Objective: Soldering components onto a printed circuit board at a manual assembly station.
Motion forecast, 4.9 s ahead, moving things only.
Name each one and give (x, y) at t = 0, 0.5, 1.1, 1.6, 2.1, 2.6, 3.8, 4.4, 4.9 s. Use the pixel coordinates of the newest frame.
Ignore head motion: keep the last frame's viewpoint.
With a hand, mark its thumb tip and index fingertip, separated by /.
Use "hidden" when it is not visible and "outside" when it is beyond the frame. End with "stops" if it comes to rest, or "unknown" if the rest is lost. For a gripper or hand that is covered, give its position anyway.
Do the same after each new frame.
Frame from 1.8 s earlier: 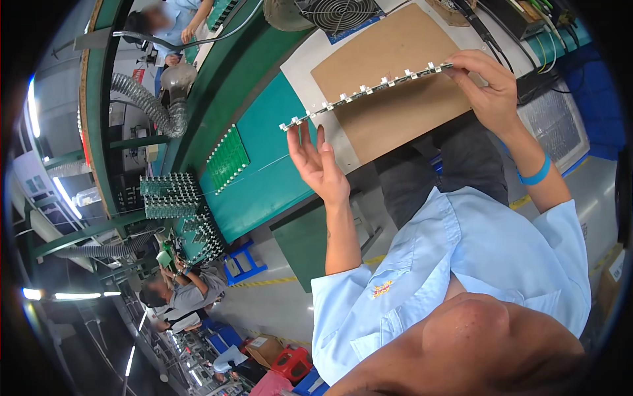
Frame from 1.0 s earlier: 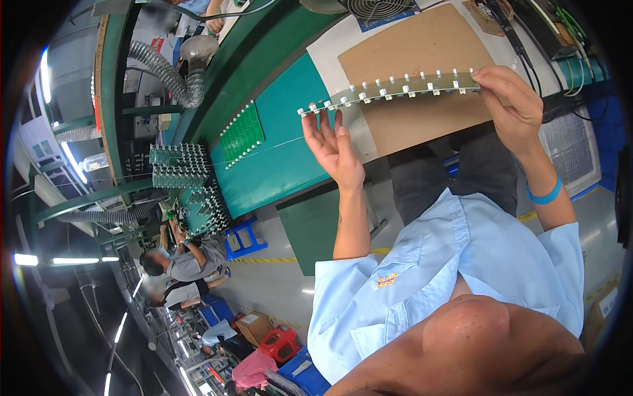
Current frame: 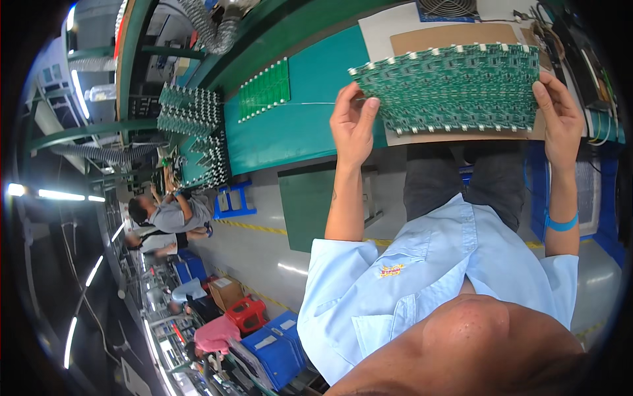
green circuit board panel: (450, 89) (364, 92) (306, 7) outside outside (315, 3) (315, 3) (315, 3) hidden
long solder wire: (302, 103) (314, 106) (323, 108) (341, 127) (321, 124) (303, 160) hidden (227, 163) (221, 158)
left hand: (369, 102)/(348, 76) (314, 120)/(297, 102) (268, 30)/(265, 31) (284, 4)/(283, 8) (241, 87)/(237, 101) (233, 114)/(228, 120) (225, 121)/(226, 117) (221, 118)/(223, 113) (227, 118)/(235, 111)
right hand: (534, 90)/(532, 74) (499, 65)/(494, 50) (524, 106)/(520, 93) (534, 125)/(530, 114) (391, 129)/(380, 106) (296, 90)/(303, 79) (286, 83)/(285, 71) (292, 63)/(289, 50) (324, 61)/(322, 42)

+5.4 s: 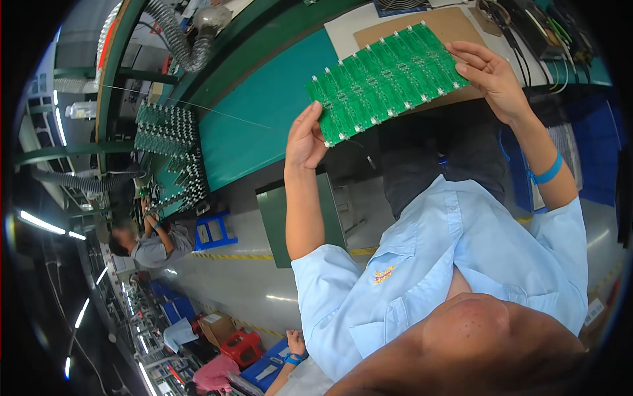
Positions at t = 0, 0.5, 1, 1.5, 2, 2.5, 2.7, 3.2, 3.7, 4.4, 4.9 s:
green circuit board panel: (386, 79) (408, 93) (404, 90) (404, 84) (408, 73) (396, 75) (384, 71) (355, 59) (315, 57) (319, 75) (408, 69)
brown fiberboard sheet: (435, 54) (435, 54) (435, 54) (435, 54) (435, 54) (435, 54) (435, 54) (435, 54) (445, 66) (488, 41) (510, 42)
long solder wire: (228, 116) (243, 120) (240, 132) (246, 126) (255, 143) (247, 110) (241, 100) (238, 120) (222, 138) (227, 125) (275, 134)
left hand: (310, 106)/(327, 100) (328, 111)/(345, 102) (316, 100)/(333, 88) (316, 98)/(333, 86) (319, 98)/(339, 85) (316, 107)/(336, 91) (310, 105)/(328, 90) (292, 101)/(308, 84) (259, 103)/(273, 86) (268, 114)/(280, 97) (349, 84)/(366, 74)
right hand: (460, 69)/(449, 46) (485, 93)/(475, 69) (480, 121)/(474, 94) (483, 114)/(475, 85) (484, 85)/(467, 48) (482, 77)/(464, 44) (487, 84)/(475, 50) (472, 111)/(467, 72) (472, 111)/(469, 72) (507, 84)/(506, 59) (526, 83)/(519, 82)

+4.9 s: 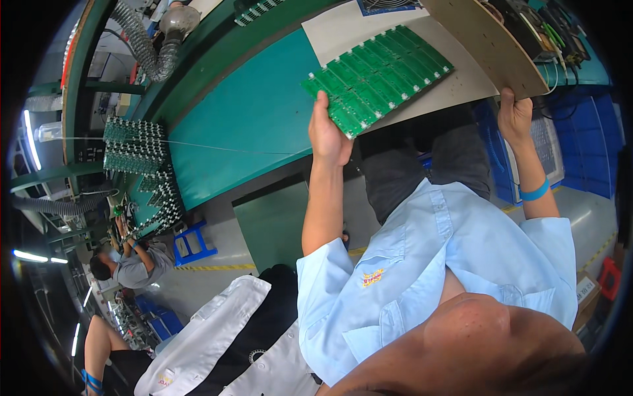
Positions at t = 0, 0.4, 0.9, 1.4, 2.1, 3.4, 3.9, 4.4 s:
green circuit board panel: (378, 77) (387, 73) (388, 71) (370, 83) hidden (390, 26) (400, 47) (406, 59)
brown fiberboard sheet: (485, 42) (471, 48) (458, 56) (408, 71) (389, 93) (424, 67) (428, 82) (433, 85)
long solder wire: (242, 150) (240, 138) (247, 158) (225, 140) (222, 146) (190, 126) (184, 142) (275, 164)
left hand: (316, 95)/(334, 82) (331, 85)/(348, 74) (333, 83)/(351, 72) (318, 83)/(352, 69) (304, 90)/(347, 74) (381, 41)/(378, 25) (416, 55)/(393, 44) (418, 73)/(398, 61)
right hand: (502, 86)/(494, 85) (492, 90)/(485, 83) (481, 96)/(475, 69) (463, 101)/(453, 78) (447, 121)/(432, 99) (420, 119)/(417, 86) (410, 126)/(411, 107) (414, 128)/(412, 115)

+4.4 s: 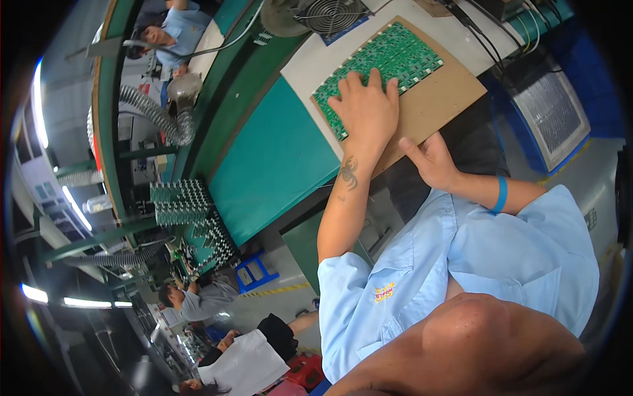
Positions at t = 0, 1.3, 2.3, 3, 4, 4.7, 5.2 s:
brown fiberboard sheet: (405, 94) (387, 88) (391, 92) stops
long solder wire: (292, 203) (319, 187) (281, 222) (300, 180) (287, 134) (303, 112) (287, 91)
black soldering iron: (458, 14) (458, 14) (458, 14) (458, 14) (504, 36) (472, 49) (493, 65)
left hand: (394, 82)/(374, 76) (382, 124)/(363, 102) (336, 209)/(335, 202) (396, 166)/(400, 162) (395, 92)/(395, 87) (430, 97)/(431, 91) (405, 69)/(403, 68)
right hand: (405, 140)/(402, 126) (415, 136)/(414, 147) (377, 195)/(376, 198) (428, 152)/(429, 152) (490, 39)/(485, 25) (465, 84)/(462, 47) (500, 97)/(494, 68)

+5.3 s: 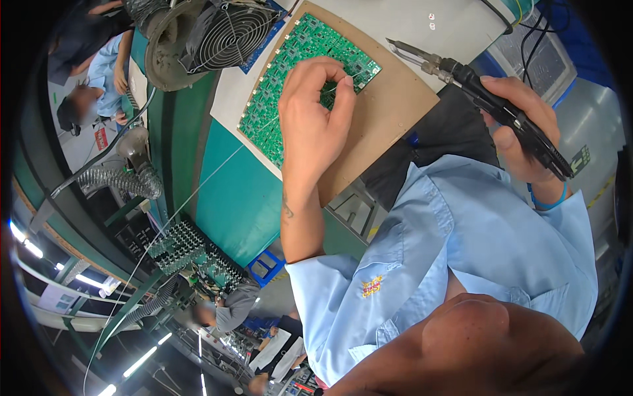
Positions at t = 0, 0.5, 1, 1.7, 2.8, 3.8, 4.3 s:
long solder wire: (213, 174) (213, 166) (213, 157) (215, 163) (214, 164) (217, 166) (217, 169)
black soldering iron: (478, 92) (473, 102) (461, 97) (458, 95) (455, 92) (456, 93) (451, 92)
left hand: (344, 81)/(342, 81) (349, 86)/(345, 85) (347, 84)/(343, 84) (349, 84)/(343, 84) (355, 82)/(352, 78) stops
right hand: (485, 127)/(479, 81) (482, 135)/(473, 97) (472, 132)/(458, 95) (469, 130)/(455, 93) (467, 130)/(452, 95) stops

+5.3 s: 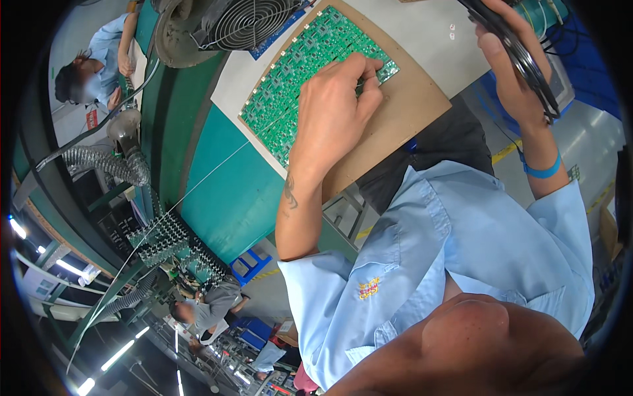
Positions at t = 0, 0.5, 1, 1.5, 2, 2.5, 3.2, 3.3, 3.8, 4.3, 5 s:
long solder wire: (216, 169) (217, 168) (218, 167) (213, 156) (215, 161) (213, 157) (222, 184) (222, 182) (223, 168) stops
black soldering iron: (494, 25) (467, 118) (455, 118) (451, 118) (456, 120) (460, 122) (453, 126) (453, 129) (443, 136) (437, 133) hidden
left hand: (370, 91)/(370, 81) (357, 92)/(355, 87) (358, 90)/(358, 85) (361, 89)/(360, 84) (365, 87)/(362, 79) (362, 88)/(360, 84) (337, 93)/(331, 94) (337, 94)/(332, 95) (348, 99)/(347, 96) stops
right hand: (478, 40)/(473, 9) (473, 142)/(462, 113) (460, 147)/(448, 116) (456, 146)/(445, 117) unknown

